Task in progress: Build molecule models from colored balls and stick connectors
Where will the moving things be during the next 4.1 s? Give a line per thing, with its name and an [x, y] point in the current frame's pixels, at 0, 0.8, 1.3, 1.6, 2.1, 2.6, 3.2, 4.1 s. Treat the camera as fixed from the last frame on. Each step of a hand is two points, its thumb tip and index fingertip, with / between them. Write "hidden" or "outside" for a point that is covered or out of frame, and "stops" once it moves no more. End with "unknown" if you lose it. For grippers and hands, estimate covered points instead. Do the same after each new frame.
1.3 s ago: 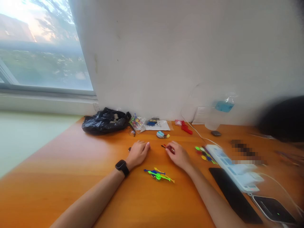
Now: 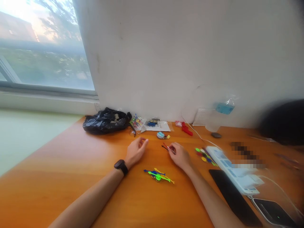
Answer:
red plastic stick: [167, 146] [164, 147] [160, 149] [160, 149] [159, 149] [160, 147] [161, 145] [161, 145]
left hand: [147, 141]/[145, 142] [147, 146]/[147, 145] [155, 149]/[149, 157] [157, 156]/[155, 159] [149, 150]/[154, 150] [150, 150]/[154, 149] [153, 149]/[154, 145] [157, 156]/[155, 152]
right hand: [170, 148]/[170, 150] [167, 149]/[167, 151] [164, 151]/[163, 153] [163, 152]/[163, 154] [164, 151]/[163, 153] [164, 150]/[163, 151] [165, 149]/[161, 147] [165, 147]/[164, 151]

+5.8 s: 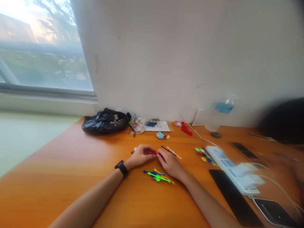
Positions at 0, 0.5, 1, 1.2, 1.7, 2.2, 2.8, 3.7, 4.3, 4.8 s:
left hand: [158, 156]/[157, 154] [157, 155]/[157, 153] [156, 152]/[157, 153] [155, 151]/[156, 152] [156, 150]/[154, 153] [154, 148]/[154, 149] stops
right hand: [158, 155]/[158, 159] [158, 154]/[157, 157] [159, 154]/[157, 156] [160, 152]/[157, 153] [163, 149]/[159, 142] unknown

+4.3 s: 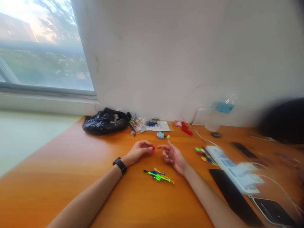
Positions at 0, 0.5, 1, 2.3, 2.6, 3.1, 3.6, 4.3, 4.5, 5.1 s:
red plastic stick: [154, 148] [154, 148] [154, 147] [153, 148] [153, 146] [156, 151] [157, 152] [157, 158] [157, 161] [158, 168]
red round plastic piece: [153, 148] [154, 148] [154, 149] [153, 148] [152, 146] [152, 149] [156, 152] [156, 158] [156, 161] [157, 168]
left hand: [155, 149]/[153, 148] [155, 149]/[153, 148] [155, 149]/[152, 148] [154, 148]/[152, 146] [150, 143]/[151, 144] [155, 149]/[152, 149] [158, 150]/[154, 154] [157, 156]/[155, 159] [155, 153]/[152, 158] [145, 147]/[143, 147]
right hand: [167, 141]/[160, 149] [166, 142]/[158, 150] [166, 142]/[159, 150] [172, 138]/[167, 149] [172, 138]/[166, 149] [165, 144]/[163, 150] [158, 152]/[160, 154] [157, 159]/[157, 160] [157, 161]/[157, 162] [157, 164]/[158, 167]

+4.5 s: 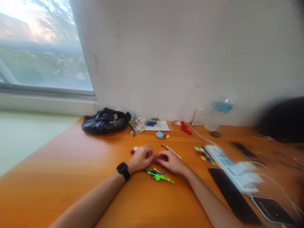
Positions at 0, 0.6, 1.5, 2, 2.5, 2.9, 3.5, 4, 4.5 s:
red plastic stick: [157, 160] [157, 168] stops
red round plastic piece: [156, 160] [156, 167] stops
black plastic stick: [165, 148] [165, 148] [161, 150] [160, 152] stops
black round plastic piece: [133, 153] hidden hidden hidden hidden hidden hidden hidden [146, 147]
left hand: [155, 153]/[151, 158] [145, 146]/[143, 147] [155, 151]/[148, 162] [155, 150]/[149, 162] [156, 157]/[151, 161] [151, 151]/[148, 156] [151, 146]/[148, 156] [148, 149]/[150, 150] [152, 147]/[151, 147]
right hand: [156, 160]/[156, 162] [156, 164]/[157, 166] [166, 152]/[165, 153] [164, 152]/[163, 154] [163, 153]/[162, 155] [163, 153]/[162, 155] [163, 152]/[161, 154] [163, 152]/[159, 151] [162, 152]/[159, 153]

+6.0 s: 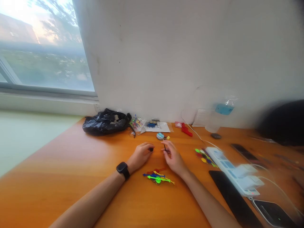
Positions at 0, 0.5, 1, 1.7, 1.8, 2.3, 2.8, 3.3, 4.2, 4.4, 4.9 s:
black plastic stick: [165, 148] [168, 145] [162, 146] [157, 153] stops
left hand: [152, 151]/[155, 149] [152, 152]/[155, 150] [154, 152]/[156, 150] [157, 156]/[159, 153] stops
right hand: [164, 150]/[161, 144] [168, 145]/[166, 142] [164, 148]/[162, 147] [159, 154]/[157, 154] [159, 154]/[157, 155] [158, 155]/[158, 156] stops

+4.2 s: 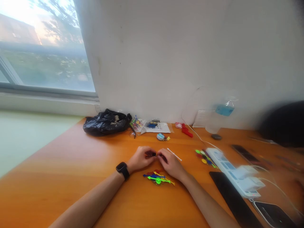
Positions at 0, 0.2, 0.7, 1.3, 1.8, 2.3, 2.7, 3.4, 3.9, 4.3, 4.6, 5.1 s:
black plastic stick: [156, 155] [156, 155] [157, 155] [156, 154] [157, 153] [158, 152] [156, 150] [155, 151] [156, 147] stops
left hand: [157, 157]/[158, 156] [157, 157]/[158, 156] [156, 157]/[158, 155] [156, 158]/[158, 156] [156, 151]/[157, 153] [153, 152]/[156, 151] [154, 150]/[154, 149] stops
right hand: [159, 156]/[158, 158] [159, 157]/[158, 159] [159, 157]/[158, 158] [159, 157]/[158, 159] [159, 154]/[158, 155] [160, 151]/[158, 152] [163, 148]/[162, 141] [176, 139]/[172, 154] [164, 148]/[158, 153] [163, 148]/[158, 148] [165, 149]/[163, 164] [167, 146]/[159, 155]

